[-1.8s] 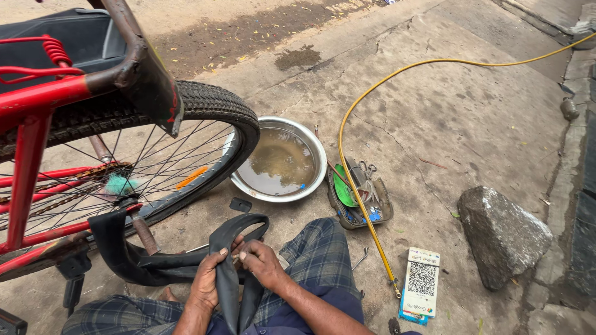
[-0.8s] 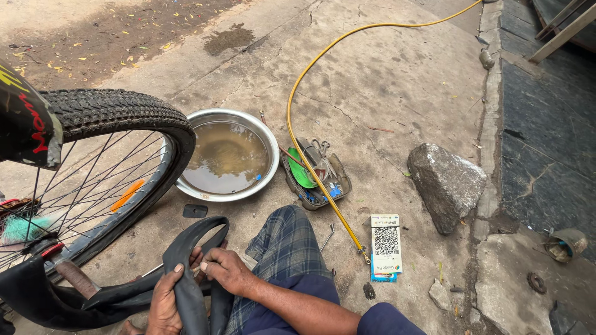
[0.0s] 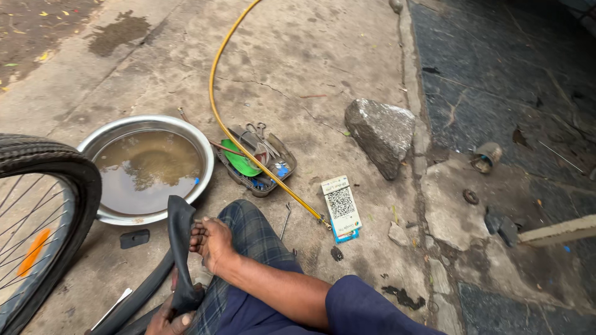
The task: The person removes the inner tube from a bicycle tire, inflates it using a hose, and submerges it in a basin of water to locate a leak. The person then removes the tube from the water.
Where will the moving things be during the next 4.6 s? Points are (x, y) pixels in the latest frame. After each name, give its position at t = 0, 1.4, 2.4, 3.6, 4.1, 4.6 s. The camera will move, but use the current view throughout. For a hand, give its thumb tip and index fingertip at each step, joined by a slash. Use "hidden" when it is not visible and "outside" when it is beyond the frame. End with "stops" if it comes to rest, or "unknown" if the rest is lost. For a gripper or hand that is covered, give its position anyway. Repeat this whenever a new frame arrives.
black rubber inner tube: (179, 251) (171, 298) (89, 268) outside (67, 328) outside
yellow air hose with brass nozzle: (212, 84) (212, 84) (212, 84) (212, 84) (212, 84) (224, 69)
left hand: (191, 308)/(192, 290) outside outside outside outside (104, 334)/(99, 330)
right hand: (206, 219)/(200, 226) (264, 166)/(252, 170) (239, 183)/(229, 167) outside/(151, 328) (303, 194)/(295, 200) (322, 210)/(313, 214)

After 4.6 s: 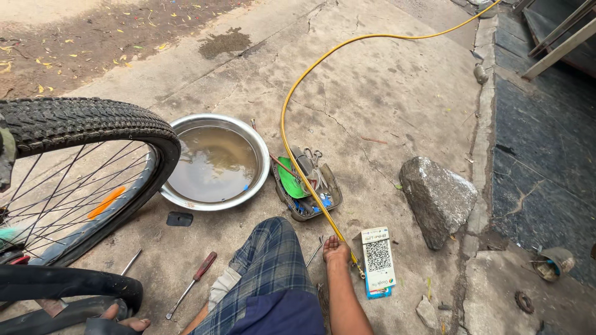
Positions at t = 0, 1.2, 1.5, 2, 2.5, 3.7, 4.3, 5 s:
black rubber inner tube: (84, 287) (56, 272) (46, 264) (25, 270) (30, 268) (36, 262) (41, 253) (26, 242)
yellow air hose with brass nozzle: (296, 84) (272, 89) (339, 69) (328, 131) (298, 157) (270, 210) (278, 208) (288, 210)
left hand: (129, 293)/(126, 288) (128, 310)/(125, 289) (128, 311)/(123, 281) (104, 298)/(108, 291) (81, 308)/(87, 300) (115, 288)/(130, 296) (120, 281)/(130, 283) (117, 284)/(121, 281)
right hand: (348, 237)/(339, 238) (398, 198)/(377, 187) (479, 247)/(462, 188) (207, 281)/(192, 248) outside (128, 279)/(132, 265) (131, 274)/(136, 261) (125, 280)/(131, 266)

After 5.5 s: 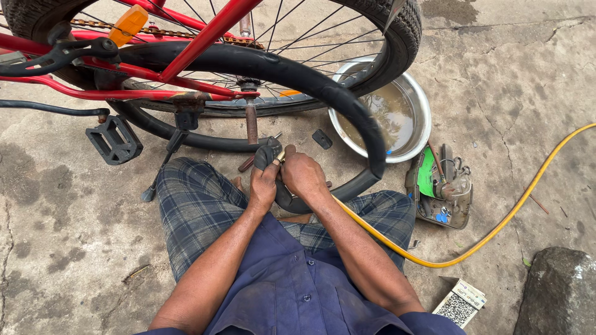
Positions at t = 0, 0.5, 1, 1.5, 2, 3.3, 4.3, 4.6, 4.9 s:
black rubber inner tube: (293, 76) (306, 69) (291, 58) (299, 61) (303, 63) (370, 104) (382, 93) (403, 60) (372, 79)
yellow air hose with brass nozzle: (517, 207) (520, 202) (483, 240) (484, 239) (489, 236) (538, 195) (572, 147) stops
left hand: (275, 162)/(280, 150) (275, 163)/(276, 146) (281, 159)/(285, 166) (282, 159)/(286, 167) (283, 160)/(286, 169) (329, 169)/(341, 176) (337, 205)/(333, 184) (294, 197)/(294, 169) (305, 174)/(287, 156)
right hand: (284, 166)/(293, 156) (287, 165)/(294, 157) (291, 162)/(297, 155) (292, 163)/(299, 155) (293, 164)/(300, 156) (408, 297)/(408, 297) (443, 204)/(449, 196) (533, 210)/(541, 198) (463, 200)/(440, 188)

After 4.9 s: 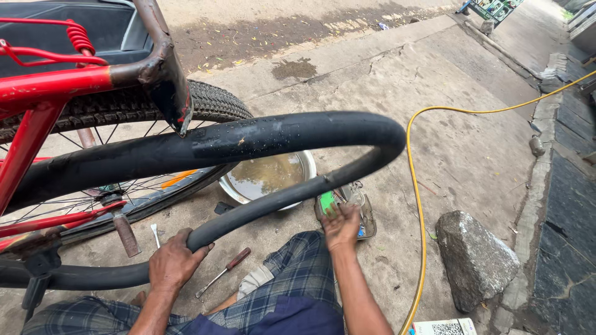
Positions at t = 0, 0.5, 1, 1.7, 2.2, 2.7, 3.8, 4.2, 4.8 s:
black rubber inner tube: (242, 140) (218, 131) (219, 137) (200, 120) (189, 114) (188, 108) (191, 112) (205, 121) (219, 142)
round metal basin: (267, 170) (273, 170) (275, 180) (274, 191) (271, 192) stops
left hand: (213, 248)/(190, 238) (206, 238)/(184, 232) (209, 241)/(185, 231) (206, 245)/(184, 239) (204, 252)/(184, 241) (204, 257)/(184, 243) (203, 287)/(191, 260) (244, 251)/(238, 230) (227, 244)/(241, 223)
right hand: (358, 208)/(339, 205) (253, 218)/(264, 202) (262, 222)/(266, 212) (259, 233)/(259, 225) (258, 238)/(259, 232) (305, 207)/(308, 200) (337, 147)/(363, 113) (347, 140)/(365, 121) (312, 153)/(325, 136)

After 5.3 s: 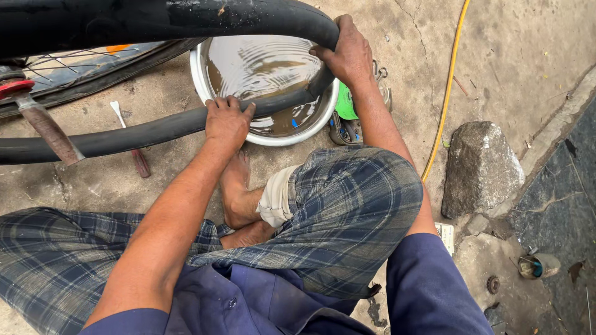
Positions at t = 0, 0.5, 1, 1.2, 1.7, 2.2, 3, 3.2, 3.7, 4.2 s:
black rubber inner tube: (196, 17) (194, 28) (193, 43) stops
left hand: (240, 119)/(251, 104) (249, 119)/(246, 107) (244, 109)/(242, 110) (242, 113)/(240, 110) (240, 114)/(237, 113) (241, 110)/(238, 112) stops
right hand: (313, 51)/(336, 29) (308, 45)/(331, 29) (298, 49)/(321, 30) (296, 50)/(319, 29) stops

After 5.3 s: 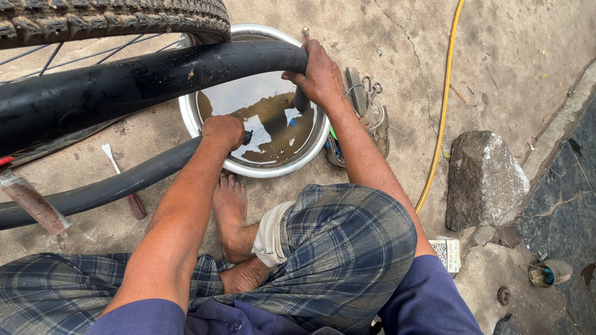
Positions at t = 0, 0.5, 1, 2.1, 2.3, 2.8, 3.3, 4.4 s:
black rubber inner tube: (175, 73) (175, 72) (173, 74) (180, 66) (184, 56) (171, 15) outside (175, 5)
left hand: (232, 136)/(230, 135) (231, 136)/(230, 137) (232, 137)/(230, 137) (237, 134)/(236, 128) (235, 135)/(241, 116) (132, 236)/(126, 208) unknown
right hand: (282, 77)/(303, 53) (282, 77)/(303, 52) (283, 78)/(304, 52) (300, 70)/(325, 49) (320, 60)/(346, 39) (345, 54)/(376, 40) (321, 98)/(316, 97) (374, 64)/(390, 55)

